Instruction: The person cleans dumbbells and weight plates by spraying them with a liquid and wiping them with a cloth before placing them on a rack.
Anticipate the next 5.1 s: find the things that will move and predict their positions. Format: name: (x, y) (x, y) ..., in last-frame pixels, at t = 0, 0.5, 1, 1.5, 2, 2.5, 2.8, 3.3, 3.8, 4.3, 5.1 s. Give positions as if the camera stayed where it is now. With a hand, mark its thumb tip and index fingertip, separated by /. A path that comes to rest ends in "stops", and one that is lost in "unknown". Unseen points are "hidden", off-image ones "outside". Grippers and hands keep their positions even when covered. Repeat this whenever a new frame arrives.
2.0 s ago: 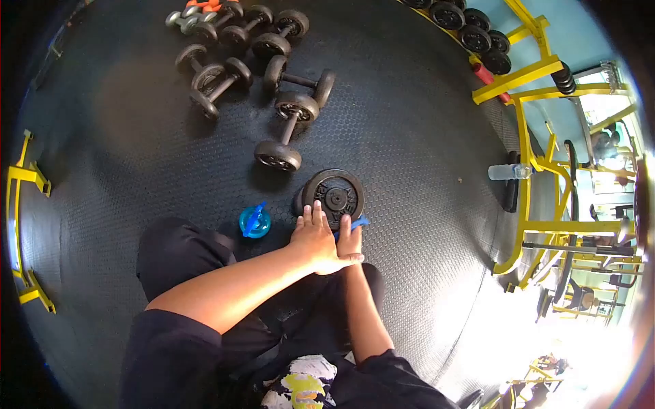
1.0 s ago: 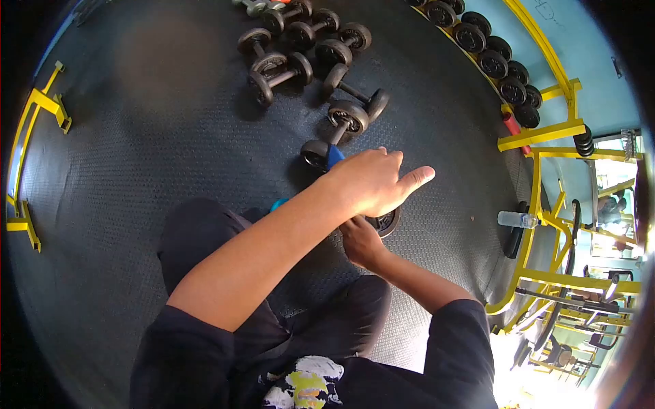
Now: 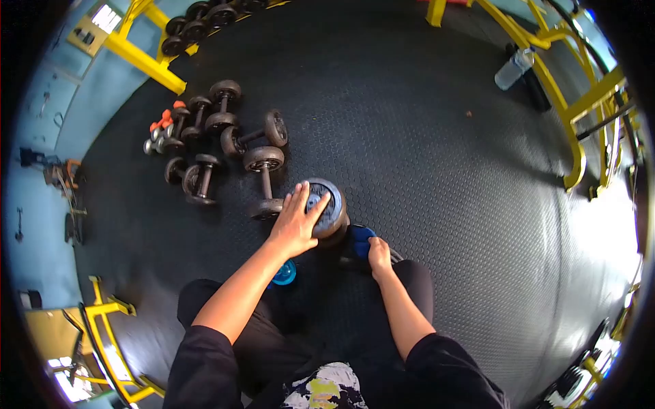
large black dumbbell: (325, 213) (332, 171) (329, 169) (336, 219) (302, 221) (293, 212) stops
blue and grey cloth: (362, 243) (366, 241) (363, 240) (371, 235) (384, 230) (385, 220) (374, 227) (366, 232) (371, 231) (366, 227) (300, 223)
blue spray bottle: (285, 273) (285, 273) (285, 273) (285, 273) (285, 273) (285, 273) (278, 269) (276, 279) (265, 288) (270, 258) (260, 269)
left hand: (314, 241)/(328, 195) (336, 148)/(340, 129) (330, 214)/(332, 187) (349, 254)/(343, 230) (294, 209)/(288, 200) (250, 240)/(238, 218) (280, 285)/(257, 246) (279, 277)/(274, 247) (275, 278)/(271, 266) (279, 261)/(263, 238) (275, 240)/(249, 204)
right hand: (371, 237)/(364, 242) (373, 235)/(365, 239) (375, 233)/(367, 239) (384, 230)/(374, 233) (405, 218)/(389, 216) (399, 216)/(390, 210) (385, 222)/(378, 217) (374, 224)/(368, 220) (378, 223)/(372, 221) (375, 225)/(369, 220) (291, 250)/(296, 216)

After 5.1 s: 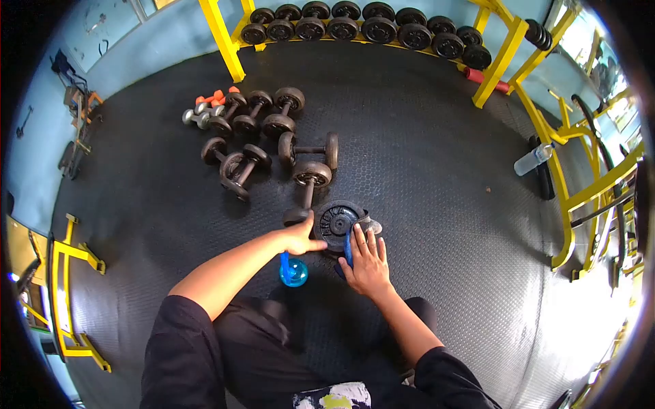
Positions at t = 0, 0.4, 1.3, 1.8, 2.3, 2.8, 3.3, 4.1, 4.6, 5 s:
large black dumbbell: (337, 226) (337, 225) (341, 220) (343, 240) (343, 234) (344, 229) (346, 228) (325, 227) stops
blue and grey cloth: (358, 237) (343, 217) (343, 229) (349, 214) (340, 219) (349, 216) (359, 226) (356, 202) (336, 225) (368, 229)
left hand: (324, 248)/(305, 207) (333, 254)/(314, 210) (325, 249)/(321, 222) (322, 245)/(329, 236) (307, 207)/(328, 221) (329, 218)/(320, 214) (327, 217)/(320, 215) (250, 137)/(257, 129) (265, 143)/(267, 135) (315, 187)/(301, 163)
right hand: (342, 259)/(356, 230) (335, 226)/(346, 198) (323, 273)/(323, 252) (317, 215)/(326, 189) (321, 258)/(326, 225) (351, 190)/(343, 188) (363, 215)/(359, 212) (311, 212)/(322, 208) (356, 274)/(354, 263) (397, 242)/(396, 229)

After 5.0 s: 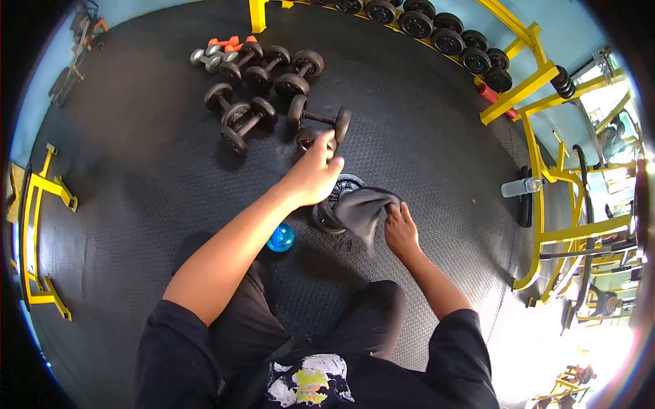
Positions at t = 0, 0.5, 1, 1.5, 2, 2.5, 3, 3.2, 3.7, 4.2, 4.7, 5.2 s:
large black dumbbell: (338, 202) (347, 202) (392, 201) (401, 217) (402, 221) (388, 225) (390, 220) (386, 218) (388, 215) stops
blue and grey cloth: (363, 210) (350, 255) (333, 263) (339, 237) (369, 250) (380, 217) (372, 207) (379, 203) (381, 210) (371, 227) (372, 228) (440, 217)
left hand: (340, 160)/(329, 132) (337, 198)/(311, 199) (385, 200)/(363, 188) (416, 238)/(413, 216) (382, 189)/(379, 181) (357, 195)/(358, 193) (359, 194)/(361, 193) (356, 188)/(357, 188) (356, 183)/(357, 185) (359, 183)/(360, 184) (359, 185)/(358, 184) (365, 189)/(360, 186)
right hand: (389, 228)/(390, 216) (367, 241)/(360, 241) (333, 254)/(328, 250) (342, 257)/(333, 245) (378, 247)/(368, 244) (370, 211)/(377, 203) (364, 188)/(363, 194) (369, 203)/(375, 199) (370, 219)/(368, 221) (361, 214)/(355, 218) (361, 226)/(362, 223) (435, 231)/(439, 220)

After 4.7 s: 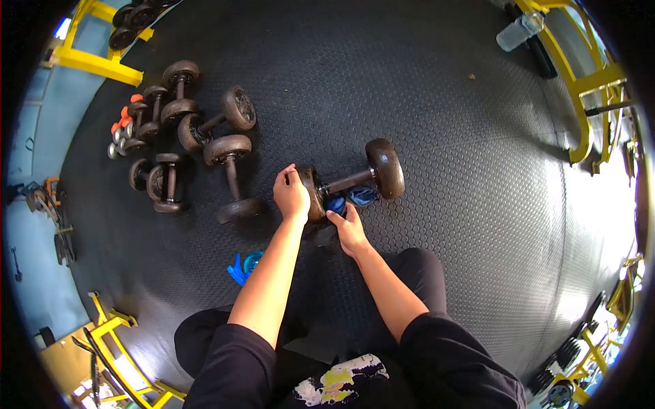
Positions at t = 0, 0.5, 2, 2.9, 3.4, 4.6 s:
blue and grey cloth: (346, 201) (414, 165) (366, 193) (349, 160) (350, 156) (292, 261)
left hand: (290, 169)/(293, 165) (295, 173)/(293, 169) (294, 172)/(292, 169) (294, 171)/(292, 168) (295, 171)/(293, 169) (254, 300)/(246, 274)
right hand: (328, 211)/(332, 201) (407, 198)/(405, 175) (380, 213)/(378, 201) (338, 196)/(325, 176) (353, 189)/(350, 183) (289, 291)/(298, 264)

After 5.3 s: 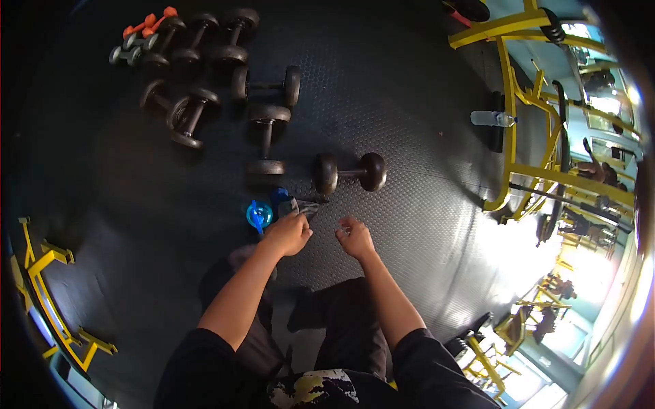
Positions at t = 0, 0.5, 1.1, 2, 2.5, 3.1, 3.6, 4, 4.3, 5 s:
large black dumbbell: (350, 173) (352, 173) (378, 180) (545, 25) outside outside outside outside outside outside
left hand: (308, 231)/(302, 224) (301, 216)/(298, 214) (361, 205)/(352, 203) unknown
right hand: (338, 231)/(344, 221) (343, 171)/(342, 162) (373, 187)/(370, 181) (546, 11)/(538, 16) unknown

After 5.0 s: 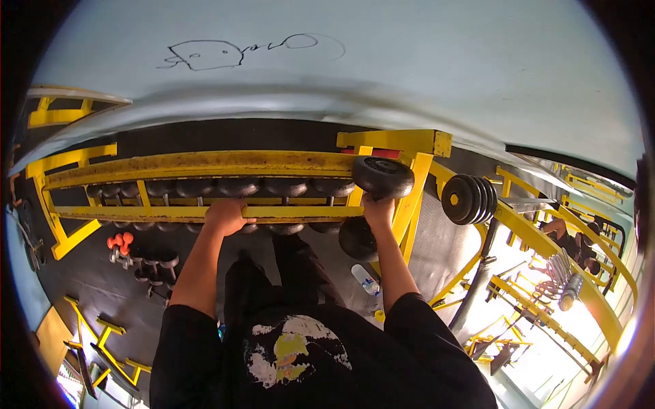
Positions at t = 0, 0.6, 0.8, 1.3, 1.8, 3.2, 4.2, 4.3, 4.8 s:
left hand: (258, 219)/(245, 212) (255, 220)/(241, 211) (256, 223)/(244, 208) (239, 307)/(234, 289) (202, 367)/(203, 364) (196, 390)/(194, 385) (166, 327)/(165, 322) stops
right hand: (365, 193)/(372, 184) (367, 189)/(379, 181) (370, 202)/(397, 194) (314, 336)/(323, 332) (301, 337)/(305, 334) (232, 376)/(235, 374) (171, 274)/(175, 272) (176, 263)/(181, 263) (169, 273)/(170, 275)

